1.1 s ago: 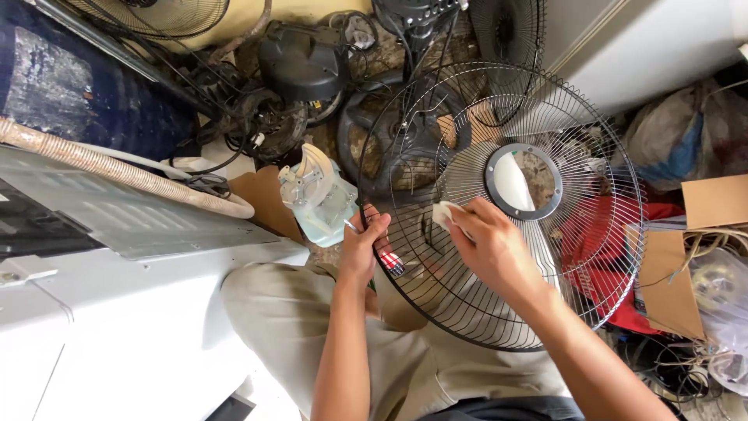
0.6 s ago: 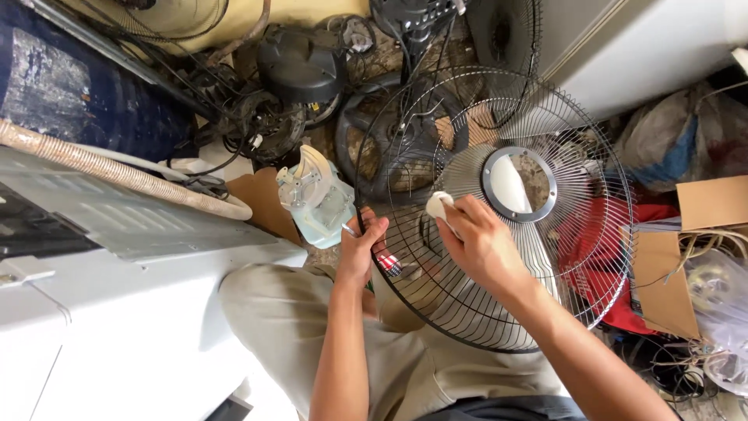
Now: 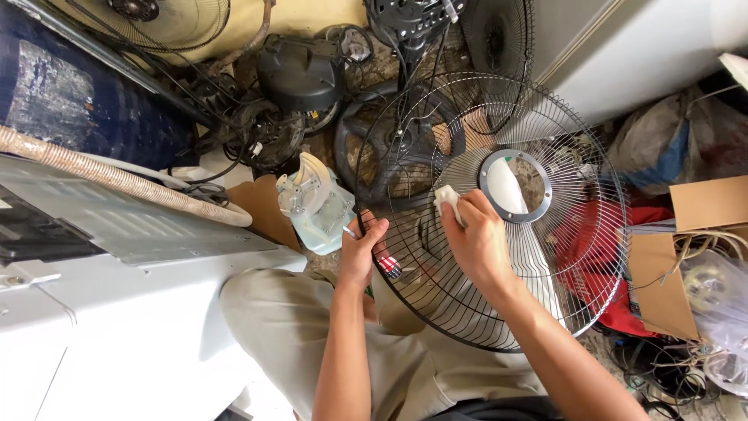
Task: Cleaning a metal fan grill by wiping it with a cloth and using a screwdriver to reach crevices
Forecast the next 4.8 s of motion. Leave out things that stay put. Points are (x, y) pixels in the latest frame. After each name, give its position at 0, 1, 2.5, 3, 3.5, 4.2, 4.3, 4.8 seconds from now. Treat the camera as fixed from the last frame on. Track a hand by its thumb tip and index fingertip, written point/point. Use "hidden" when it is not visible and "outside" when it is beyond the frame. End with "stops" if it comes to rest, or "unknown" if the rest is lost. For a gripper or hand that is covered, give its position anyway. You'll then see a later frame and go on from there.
small white cloth: (446, 200) (456, 248) (434, 210) (447, 210) (436, 215) (391, 183) (392, 186) (417, 248)
screwdriver with red, white and black handle: (383, 260) (367, 256) (367, 256) (369, 257) (368, 256) (371, 261) stops
left hand: (384, 218)/(374, 230) (355, 210)/(355, 230) (364, 215)/(359, 213) (366, 217)/(360, 215) (366, 215)/(361, 214) (372, 219)/(366, 226) (373, 219)/(365, 228) (366, 215)/(365, 231)
right hand: (446, 210)/(449, 222) (459, 252)/(490, 265) (443, 217)/(436, 210) (448, 212)/(438, 209) (438, 217)/(422, 207) (402, 193)/(393, 186) (405, 192)/(397, 186) (421, 264)/(423, 257)

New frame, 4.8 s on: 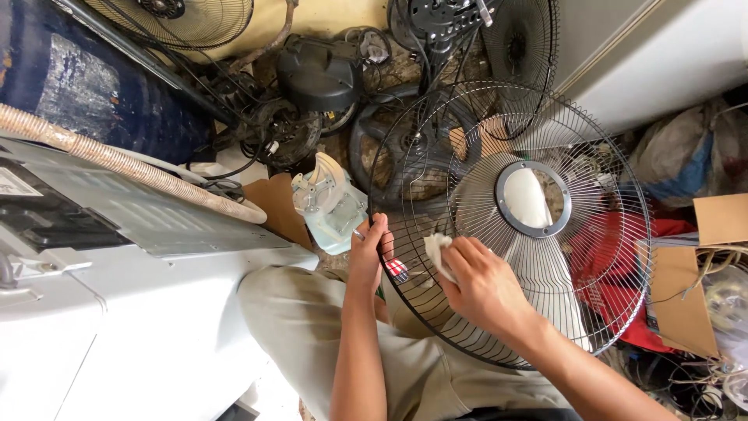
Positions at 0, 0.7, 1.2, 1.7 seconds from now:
black wire fan grill: (512, 221) (518, 219) (540, 212) (559, 206)
small white cloth: (438, 251) (370, 208) (387, 221) (394, 211)
screwdriver with red, white and black handle: (392, 264) (383, 263) (387, 258) (372, 249)
left hand: (386, 217)/(384, 232) (367, 213)/(389, 220) (383, 214)/(392, 213) (385, 207)/(389, 215)
right hand: (441, 268)/(444, 261) (381, 221)/(382, 209) (405, 221)/(397, 202) (416, 204)/(443, 164)

